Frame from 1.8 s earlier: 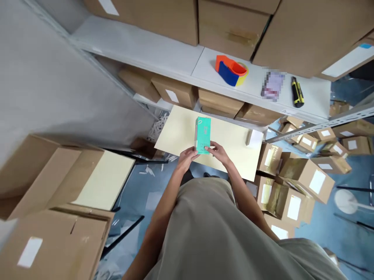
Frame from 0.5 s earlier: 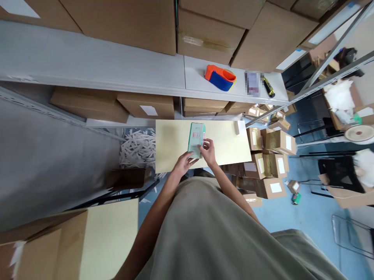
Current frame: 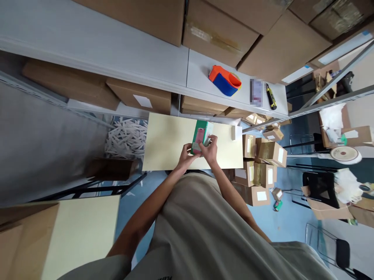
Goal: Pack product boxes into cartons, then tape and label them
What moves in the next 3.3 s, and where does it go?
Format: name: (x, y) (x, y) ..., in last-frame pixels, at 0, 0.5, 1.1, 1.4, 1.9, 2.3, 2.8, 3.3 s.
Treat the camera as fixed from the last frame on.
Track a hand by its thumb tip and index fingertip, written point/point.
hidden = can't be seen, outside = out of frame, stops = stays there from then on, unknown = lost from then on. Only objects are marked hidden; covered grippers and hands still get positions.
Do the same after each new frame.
green and pink product box: (202, 137) (194, 133) (198, 140) (201, 140) (193, 142) (194, 144) (195, 143) (197, 143)
left hand: (200, 153)/(192, 145) (196, 148)/(188, 144) (199, 152)/(190, 150) (199, 153)/(188, 149) (195, 153)/(186, 151) (192, 155)/(188, 153) (197, 157)/(184, 149) (186, 153)/(185, 156)
right hand: (198, 141)/(208, 138) (197, 136)/(204, 135) (201, 141)/(206, 141) (199, 144)/(206, 142) (197, 143)/(203, 140) (197, 144)/(202, 144) (190, 143)/(203, 131) (200, 137)/(202, 127)

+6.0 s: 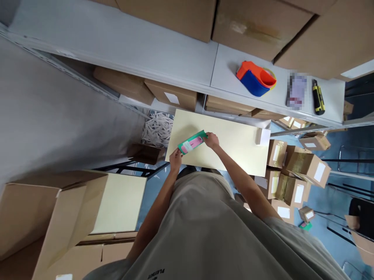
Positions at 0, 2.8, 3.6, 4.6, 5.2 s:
green and pink product box: (192, 143) (185, 128) stops
wide flattened carton with white label: (85, 261) outside outside outside outside
narrow brown carton with small label: hidden hidden outside (101, 261) outside
left hand: (183, 147)/(181, 148) outside outside outside outside
right hand: (202, 137)/(203, 138) (129, 259)/(129, 260) outside (131, 250)/(134, 240) outside

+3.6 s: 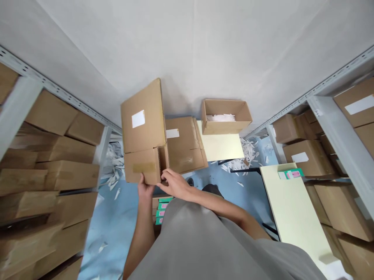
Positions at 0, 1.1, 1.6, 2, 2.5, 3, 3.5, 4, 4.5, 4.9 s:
wide flattened carton with white label: (144, 132) (164, 147) (151, 133) (168, 137) (177, 148) (214, 144) stops
narrow brown carton with small label: (183, 145) (198, 146) (191, 131) (216, 129) (257, 149) (301, 203) (365, 245) outside outside outside
left hand: (144, 172)/(147, 167) (159, 172)/(157, 170) (150, 170)/(149, 166) (168, 169)/(170, 165) (186, 168)/(186, 168) (231, 153)/(231, 149) (327, 181)/(321, 178) (342, 188)/(336, 183) (364, 203)/(343, 196) (357, 205)/(346, 200)
right hand: (157, 185)/(161, 183) (198, 162)/(200, 162) (204, 150)/(205, 153) (245, 154)/(243, 158) (312, 190)/(313, 192) outside/(366, 265) outside outside outside outside

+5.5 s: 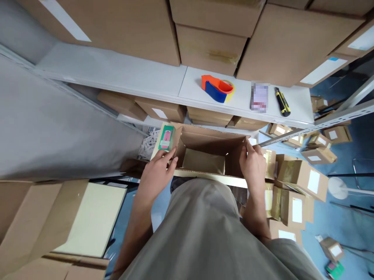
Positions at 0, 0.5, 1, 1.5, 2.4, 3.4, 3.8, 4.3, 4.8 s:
orange and blue tape dispenser: (217, 89) (217, 89) (217, 89) (217, 89) (217, 89) (214, 107) (219, 147) (211, 165) (208, 175)
left hand: (174, 158)/(176, 149) (190, 162)/(184, 148) (185, 149)/(185, 147) (182, 144)/(178, 135) (184, 146)/(178, 130) (199, 136)/(199, 131) (204, 168)/(207, 167) (190, 163)/(189, 143) (192, 163)/(187, 161)
right hand: (245, 148)/(244, 141) (236, 170)/(236, 160) (236, 162)/(244, 146) (242, 155)/(243, 149) (240, 157)/(244, 146) (207, 117)/(210, 114) (209, 163)/(207, 156) (208, 185)/(209, 170) (207, 194)/(215, 182)

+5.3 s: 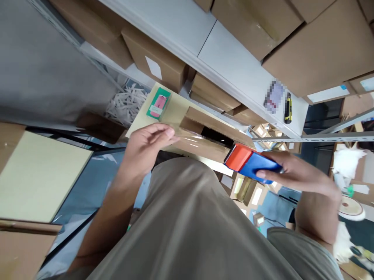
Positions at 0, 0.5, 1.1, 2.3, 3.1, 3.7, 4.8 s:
narrow brown carton with small label: (210, 138) (210, 138) (210, 138) (209, 142) (205, 140) (203, 137) (214, 140)
orange and blue tape dispenser: (251, 163) (235, 140) (222, 138) (226, 141) (277, 161) (252, 154) (246, 67)
left hand: (175, 128)/(171, 132) (174, 117)/(170, 123) (173, 117)/(168, 123) (180, 123)/(179, 118) (180, 119)/(179, 113) (184, 119)/(179, 114) (248, 112)/(251, 86)
right hand: (253, 175)/(262, 174) (235, 145)/(239, 150) (222, 143)/(230, 148) (223, 145)/(232, 152) (274, 155)/(286, 162) (249, 157)/(253, 159) (249, 80)/(250, 70)

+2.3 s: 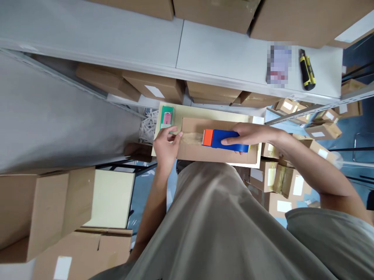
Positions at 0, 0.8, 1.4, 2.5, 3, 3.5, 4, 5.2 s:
narrow brown carton with small label: (216, 142) (213, 140) (210, 138) (216, 141) (216, 139) (216, 138) (211, 130) (215, 133)
orange and blue tape dispenser: (225, 140) (301, 144) (271, 141) (229, 46) (233, 55) stops
left hand: (180, 134)/(178, 129) (179, 130)/(177, 125) (182, 129)/(178, 125) (244, 99)/(237, 68) (182, 140)/(178, 137) unknown
right hand: (219, 147)/(236, 149) (294, 138)/(315, 142) (266, 146)/(273, 146) (235, 61)/(233, 49) (243, 138)/(258, 130) (254, 140)/(245, 145) (235, 158)/(234, 161) (252, 147)/(238, 146)

